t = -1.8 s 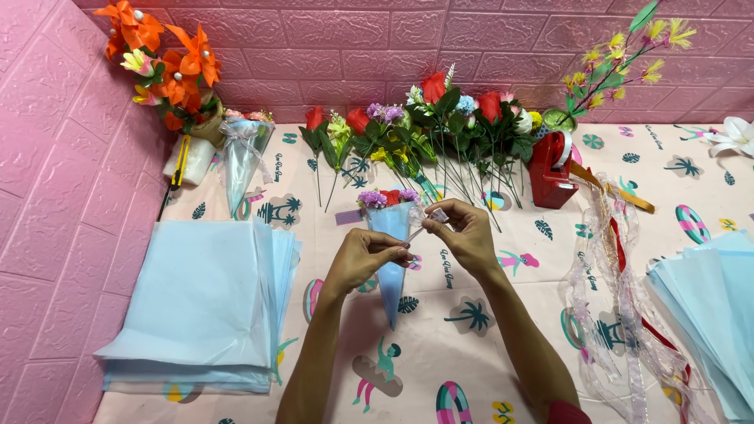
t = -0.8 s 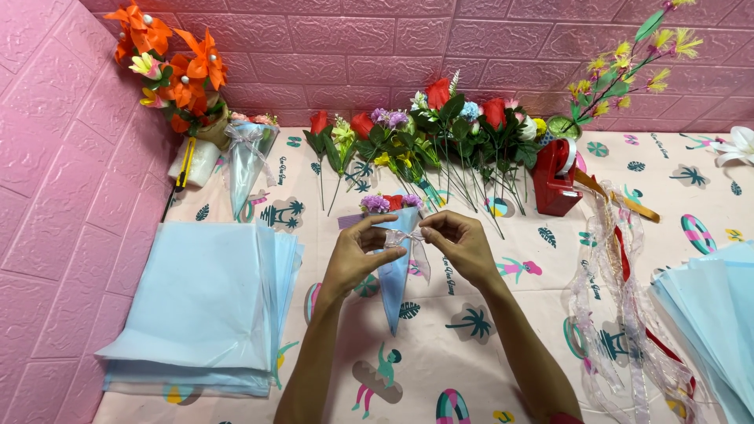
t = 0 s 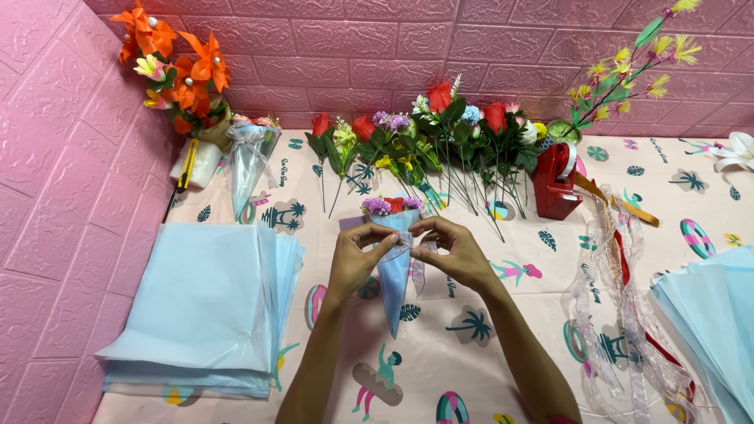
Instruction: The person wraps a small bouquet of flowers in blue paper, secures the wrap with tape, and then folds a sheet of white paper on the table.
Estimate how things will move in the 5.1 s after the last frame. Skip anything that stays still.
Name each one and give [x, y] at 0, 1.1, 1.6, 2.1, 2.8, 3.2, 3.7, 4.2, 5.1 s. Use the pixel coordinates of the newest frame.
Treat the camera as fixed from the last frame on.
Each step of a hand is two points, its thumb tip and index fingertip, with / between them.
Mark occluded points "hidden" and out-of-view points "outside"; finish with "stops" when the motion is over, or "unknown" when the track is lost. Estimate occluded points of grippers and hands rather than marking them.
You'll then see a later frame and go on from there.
sheer pink ribbon bow: [406, 244] [406, 246] [415, 251] [417, 242] [420, 237] [419, 229] [420, 229] [452, 225] [456, 224]
left hand: [401, 237]/[402, 229] [398, 250]/[396, 237] [400, 256]/[403, 248] [418, 262]/[413, 227] [413, 261]/[405, 217] [413, 248]/[401, 216] [422, 246]/[430, 263] [436, 256]/[427, 289] [427, 267]/[408, 296]
right hand: [410, 252]/[410, 229] [420, 241]/[419, 232] [431, 243]/[431, 232] [422, 241]/[420, 240] [422, 236]/[421, 236] [423, 230]/[420, 231] [425, 229]/[423, 229] [460, 216]/[456, 216] [465, 213]/[463, 213]

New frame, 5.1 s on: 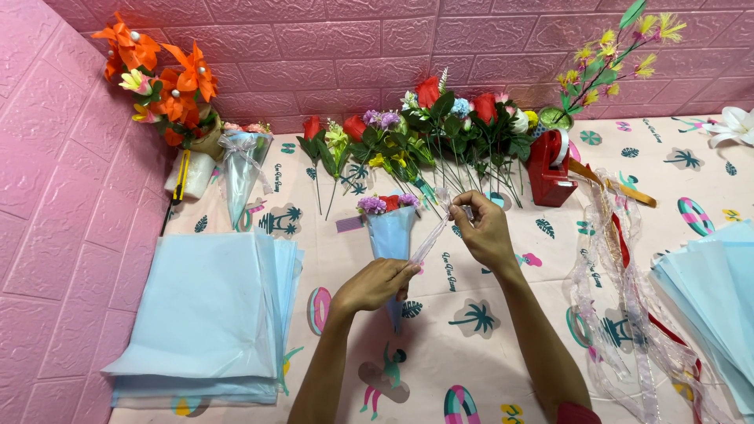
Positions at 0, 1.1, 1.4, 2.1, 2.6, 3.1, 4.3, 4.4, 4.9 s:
sheer pink ribbon bow: [444, 218] [412, 242] [412, 246] [405, 239] [407, 241] [403, 252] [414, 240] stops
left hand: [418, 263]/[401, 293] [415, 249]/[411, 245] [416, 256]/[407, 229] [403, 239]/[405, 236] [390, 235]/[392, 228] [400, 238]/[401, 231] [417, 274]/[412, 245] [419, 267]/[415, 233] [420, 246]/[417, 240]
right hand: [453, 206]/[451, 206] [419, 235]/[413, 226] [422, 238]/[421, 237] [412, 238]/[414, 224] [425, 236]/[421, 226] [408, 264]/[408, 263] [419, 239]/[414, 225] [412, 244]/[408, 228] [420, 247]/[414, 237]

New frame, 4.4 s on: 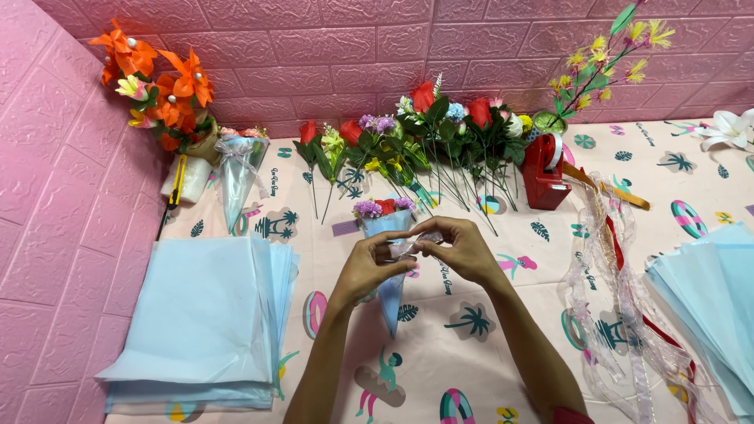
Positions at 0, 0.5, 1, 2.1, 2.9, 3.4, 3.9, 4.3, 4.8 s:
sheer pink ribbon bow: [413, 245] [415, 247] [410, 247] [345, 246] [344, 244] [363, 233] [411, 249] stops
left hand: [420, 269]/[415, 236] [420, 249]/[417, 243] [410, 245]/[407, 239] [352, 241]/[347, 225] [352, 241]/[347, 223] [366, 233]/[360, 222] [414, 253]/[410, 238] [407, 249]/[405, 245] [404, 257]/[405, 247]
right hand: [413, 247]/[409, 231] [420, 250]/[414, 240] [415, 259]/[405, 229] [553, 169]/[551, 173] [559, 195]/[557, 199] [526, 208]/[527, 202] [413, 259]/[413, 218] [414, 259]/[419, 216] [418, 255]/[417, 226]

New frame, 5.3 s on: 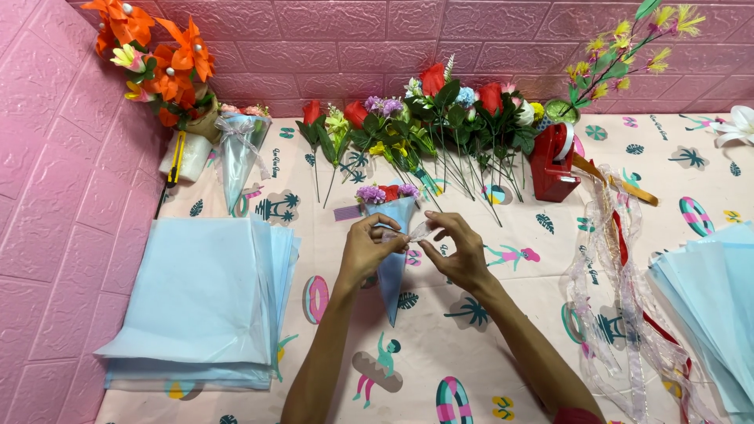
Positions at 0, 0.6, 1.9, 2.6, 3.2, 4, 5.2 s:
small bouquet in blue paper cone: [390, 241] [390, 241] [390, 241] [390, 241] [390, 241] [390, 241] [409, 254]
sheer pink ribbon bow: [412, 238] [415, 238] [414, 229] [420, 232] [420, 232] [416, 229] [380, 225]
left hand: [406, 241]/[401, 230] [410, 236]/[408, 226] [413, 230]/[409, 224] [422, 237]/[418, 227] [421, 239]/[418, 223] [412, 233]/[406, 221] [376, 228]/[372, 211]
right hand: [422, 239]/[426, 213] [424, 236]/[424, 214] [422, 238]/[416, 232] [421, 234]/[432, 212] [420, 233]/[435, 214] [423, 224]/[422, 223] [415, 216]/[419, 216]

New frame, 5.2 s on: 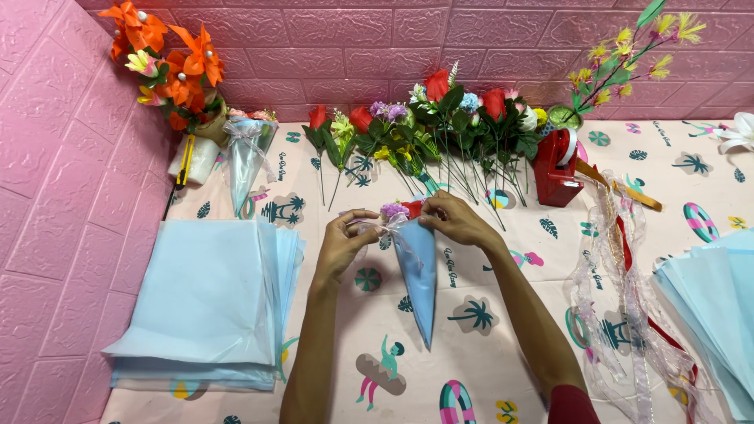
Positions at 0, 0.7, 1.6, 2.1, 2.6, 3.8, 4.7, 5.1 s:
small bouquet in blue paper cone: [416, 259] [419, 259] [414, 258] [415, 259] [415, 260] [414, 249] [429, 238] [432, 240]
sheer pink ribbon bow: [388, 231] [419, 233] [413, 239] [414, 237] [414, 239] [416, 234] [437, 223] [440, 224]
left hand: [383, 233]/[379, 216] [413, 237]/[410, 227] [411, 238]/[409, 231] [409, 241]/[406, 235] [412, 245]/[392, 227] [404, 294]/[394, 290] [395, 290]/[398, 290] [396, 294]/[399, 295]
right hand: [422, 221]/[425, 222] [431, 238]/[430, 214] [423, 239]/[425, 234] [422, 238]/[425, 234] [422, 238]/[423, 234] [423, 212]/[434, 216] [448, 226]/[455, 219] [448, 230]/[454, 227]

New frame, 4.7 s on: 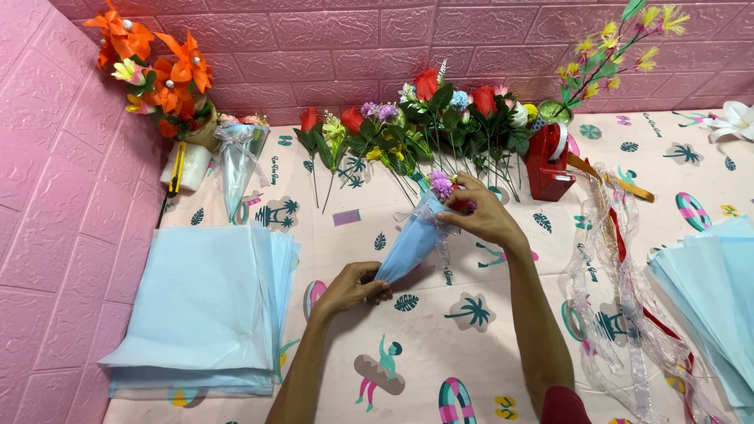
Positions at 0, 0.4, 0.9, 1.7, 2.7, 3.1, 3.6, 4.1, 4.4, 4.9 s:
small bouquet in blue paper cone: [421, 232] [422, 233] [420, 235] [423, 223] [417, 201] [419, 204] [425, 213] [420, 207] [429, 208] [432, 223]
sheer pink ribbon bow: [429, 217] [431, 218] [428, 217] [425, 207] [428, 201] [424, 197] [432, 204] [423, 196] [429, 206] [435, 220]
left hand: [389, 285]/[393, 285] [390, 289]/[393, 290] [394, 294]/[396, 291] [394, 284]/[397, 282] [407, 281]/[410, 266] [407, 285]/[412, 272] [409, 288]/[414, 277] [407, 287]/[411, 273] [397, 280]/[400, 269] [387, 283]/[395, 277]
right hand: [439, 219]/[446, 212] [439, 223]/[446, 221] [435, 229]/[442, 217] [444, 197]/[453, 205] [420, 224]/[412, 223] [427, 225]/[424, 226] [446, 185]/[455, 183] [430, 216]/[443, 215] [452, 203]/[458, 186] [450, 227]/[461, 217]

